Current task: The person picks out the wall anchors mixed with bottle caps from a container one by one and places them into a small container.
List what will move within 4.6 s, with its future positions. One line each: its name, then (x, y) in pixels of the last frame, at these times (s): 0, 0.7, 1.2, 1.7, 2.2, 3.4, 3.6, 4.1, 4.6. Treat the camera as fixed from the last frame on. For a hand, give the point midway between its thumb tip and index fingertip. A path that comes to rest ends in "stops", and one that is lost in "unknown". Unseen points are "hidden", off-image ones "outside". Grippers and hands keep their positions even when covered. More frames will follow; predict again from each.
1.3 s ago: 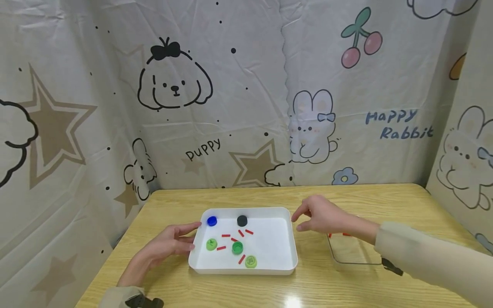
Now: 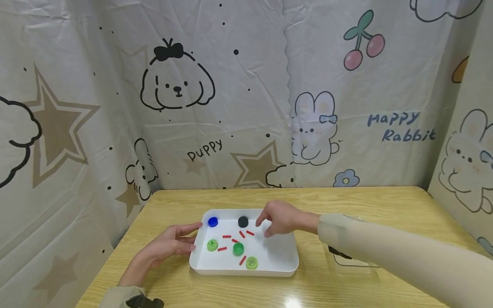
red wall anchor: (250, 233) (250, 233) (250, 233) (251, 233) (256, 227) (263, 230) (262, 232) stops
right hand: (261, 229) (254, 227) (250, 229) (251, 231) (253, 228) (267, 227) (268, 230) (261, 230) (259, 234)

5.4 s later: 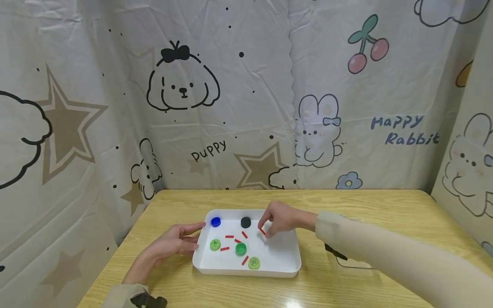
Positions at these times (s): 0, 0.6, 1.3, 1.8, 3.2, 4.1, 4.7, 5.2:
red wall anchor: (262, 231) (269, 225) (278, 224) (295, 224) (345, 227) (345, 232) (348, 242) hidden
right hand: (262, 231) (268, 226) (276, 224) (293, 223) (341, 225) (341, 231) (338, 228) (308, 229)

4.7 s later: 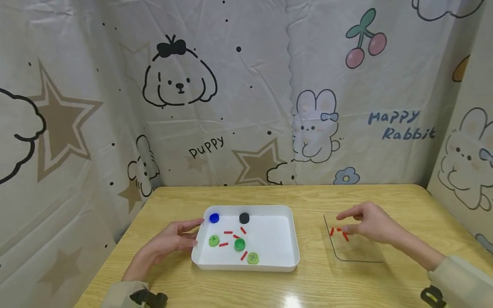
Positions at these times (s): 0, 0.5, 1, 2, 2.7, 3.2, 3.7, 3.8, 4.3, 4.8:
right hand: (335, 223) (306, 224) (280, 229) (250, 224) (243, 228) (243, 231) (243, 232) (243, 232) (244, 229) (245, 227)

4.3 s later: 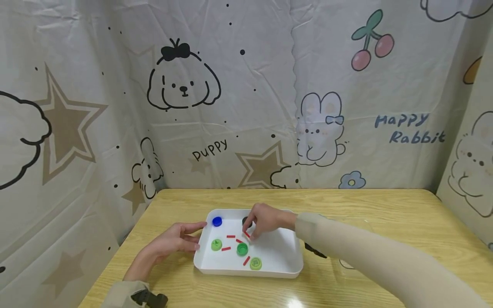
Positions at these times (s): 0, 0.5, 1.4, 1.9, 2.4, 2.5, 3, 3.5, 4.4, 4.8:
red wall anchor: (247, 234) (249, 232) (249, 232) (257, 231) (269, 231) (272, 231) (292, 232) (314, 233) (345, 233) (347, 237)
right hand: (247, 233) (248, 231) (248, 231) (257, 230) (268, 230) (271, 230) (289, 231) (311, 230) (342, 230) (343, 234)

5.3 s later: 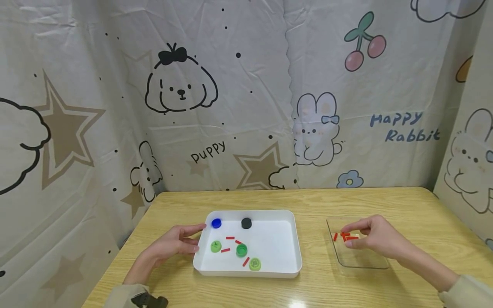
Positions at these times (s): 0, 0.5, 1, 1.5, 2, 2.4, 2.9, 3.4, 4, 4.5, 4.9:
right hand: (340, 235) (340, 235) (340, 234) (330, 231) (310, 235) (295, 239) (279, 240) (263, 235) (245, 232) (236, 236) (235, 238)

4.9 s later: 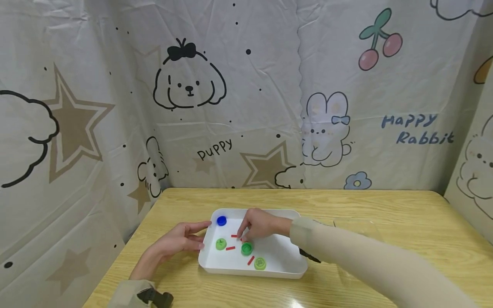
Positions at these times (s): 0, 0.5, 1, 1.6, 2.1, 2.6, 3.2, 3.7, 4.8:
red wall anchor: (243, 240) (244, 240) (251, 239) (252, 239) (252, 239) (253, 240) (258, 239) (258, 234) (266, 230)
right hand: (240, 237) (243, 237) (250, 233) (250, 236) (251, 238) (251, 239) (255, 238) (256, 235) (265, 230)

